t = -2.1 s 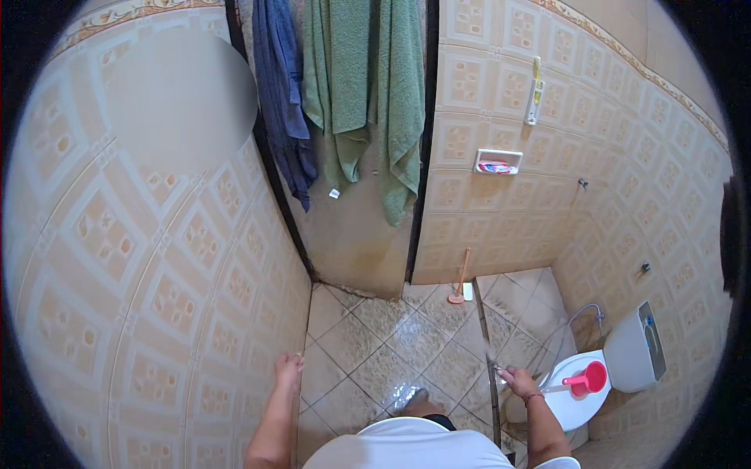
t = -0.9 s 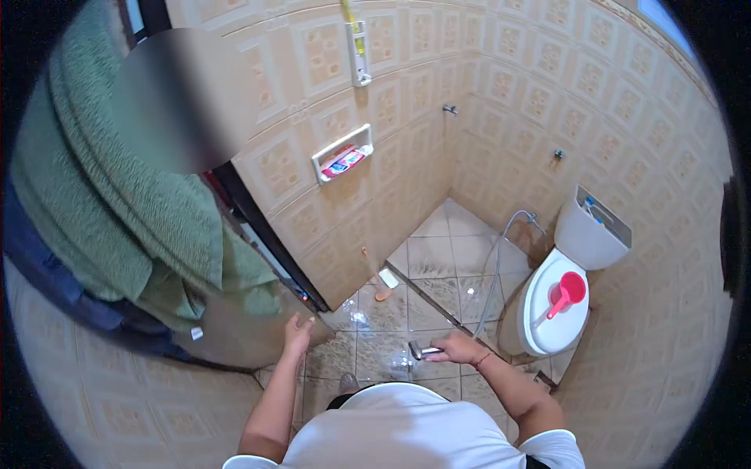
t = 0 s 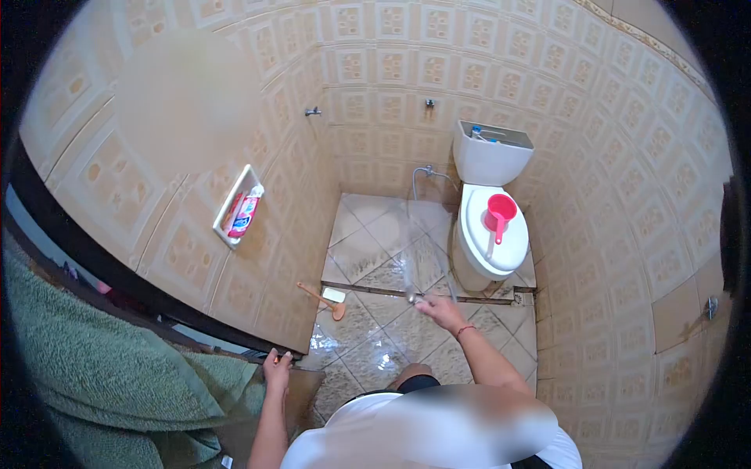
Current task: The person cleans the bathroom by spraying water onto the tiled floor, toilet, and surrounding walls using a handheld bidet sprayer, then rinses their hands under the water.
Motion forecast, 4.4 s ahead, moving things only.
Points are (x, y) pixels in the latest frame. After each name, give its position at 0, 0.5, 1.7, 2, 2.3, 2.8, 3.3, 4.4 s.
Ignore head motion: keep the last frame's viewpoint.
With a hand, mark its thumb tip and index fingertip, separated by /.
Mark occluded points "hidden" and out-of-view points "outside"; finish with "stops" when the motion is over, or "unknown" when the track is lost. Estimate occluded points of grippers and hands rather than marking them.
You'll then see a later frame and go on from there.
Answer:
chrome handheld bidet sprayer: (419, 300) (442, 262) (408, 255) (450, 286) (505, 327) (510, 322) (452, 245) (466, 250)
brown bathroom door: (158, 410) (178, 403) (193, 366) stops
left hand: (289, 354)/(279, 348) (302, 336)/(298, 334) (281, 318)/(273, 315) (291, 321)/(282, 317) (292, 326)/(284, 321) (282, 315)/(276, 311) (285, 312)/(280, 308) (275, 301)/(272, 295)
right hand: (421, 301)/(430, 304) (442, 267)/(450, 272) (406, 264)/(409, 272) (452, 290)/(439, 295) (512, 330)/(496, 325) (514, 325)/(499, 319) (453, 253)/(452, 263) (469, 258)/(464, 268)

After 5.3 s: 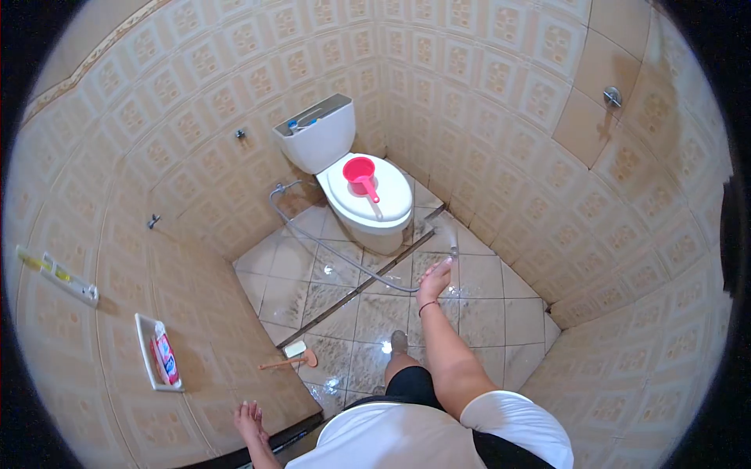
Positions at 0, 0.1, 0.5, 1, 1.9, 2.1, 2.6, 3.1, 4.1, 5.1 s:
chrome handheld bidet sprayer: (448, 258) (449, 252) (449, 238) (455, 230) (406, 144) (396, 110) (361, 75) (357, 76) (366, 86) (369, 211)
left hand: (245, 403)/(242, 400) (243, 398)/(240, 395) (239, 329)/(237, 331) (267, 249)/(263, 251) (297, 150)/(296, 152) (292, 146)/(291, 148) (277, 142)/(277, 143) (272, 146)/(273, 148) (267, 149)/(268, 150) (293, 155)/(295, 157)
right hand: (452, 260)/(437, 267) (447, 255)/(433, 262) (440, 239)/(430, 244) (453, 232)/(441, 239) (410, 144)/(400, 157) (398, 109)/(390, 123) (362, 72)/(359, 85) (357, 74)/(353, 87) (368, 85)/(359, 96) (365, 213)/(354, 218)

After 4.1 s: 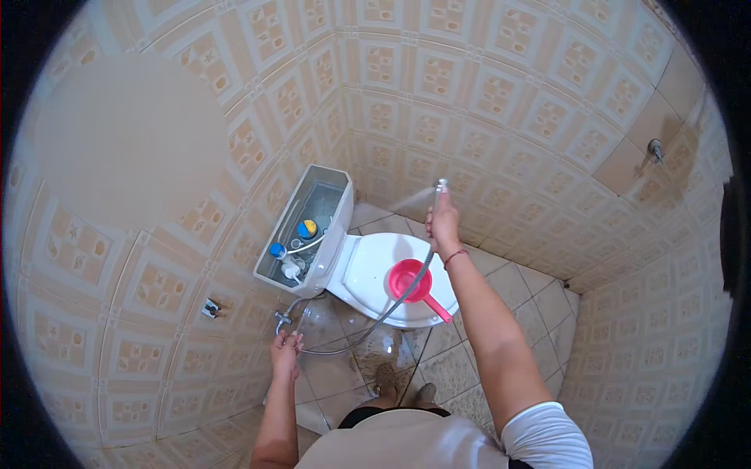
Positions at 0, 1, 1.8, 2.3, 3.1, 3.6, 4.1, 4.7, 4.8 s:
chrome handheld bidet sprayer: (441, 191) (493, 353) (491, 410) (507, 464) outside outside outside outside outside
left hand: (294, 334)/(293, 332) (346, 327)/(339, 320) (393, 342)/(384, 331) (411, 363)/(403, 346) (462, 346)/(459, 330) (480, 353)/(479, 336) (481, 357)/(483, 340) stops
right hand: (448, 192)/(434, 212) (491, 358)/(480, 367) (492, 415)/(477, 419) (503, 467)/(492, 462) outside outside outside outside outside/(475, 468)

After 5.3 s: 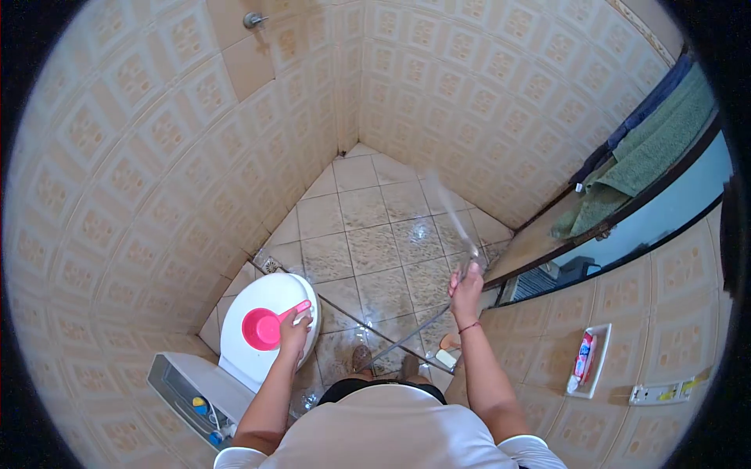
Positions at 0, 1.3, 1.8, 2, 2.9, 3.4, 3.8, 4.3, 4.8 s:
chrome handheld bidet sprayer: (473, 258) (503, 287) (472, 276) (451, 257) (380, 270) (313, 221) (306, 236) (341, 403) outside
left hand: (309, 317)/(297, 310) (329, 401)/(313, 397) (324, 410)/(315, 406) (325, 378)/(313, 374) (380, 274)/(384, 272) (320, 220)/(322, 227) (312, 239)/(312, 246) (359, 410)/(345, 412) outside
right hand: (471, 260)/(454, 270) (502, 291)/(488, 305) (482, 278)/(469, 292) (466, 258)/(450, 272) (376, 239)/(377, 247) (304, 196)/(309, 198) (290, 213)/(291, 219) (347, 400)/(346, 396) (400, 468)/(394, 465)

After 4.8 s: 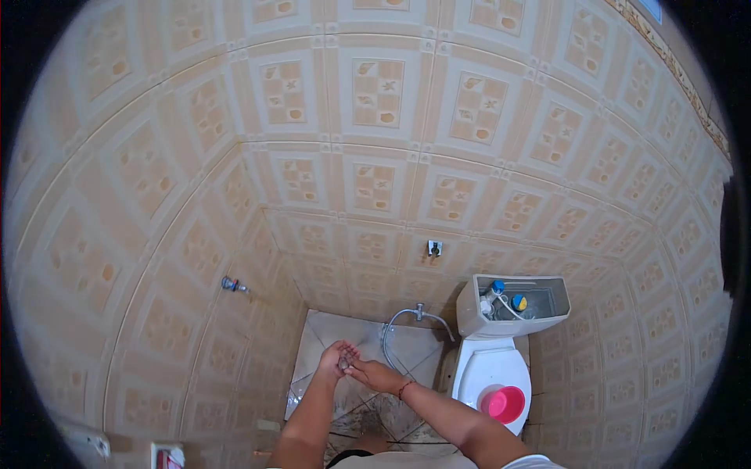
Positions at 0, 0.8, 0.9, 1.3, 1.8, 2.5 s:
chrome handheld bidet sprayer: (347, 365) (448, 231) (444, 231) (439, 243) stops
left hand: (341, 341)/(349, 343) (278, 352)/(275, 361) (277, 372)/(269, 379) (301, 460)/(288, 460) outside unknown
right hand: (350, 372)/(353, 369) (438, 241)/(444, 239) (437, 241)/(442, 237) (427, 288)/(437, 269) (435, 398)/(435, 392) outside

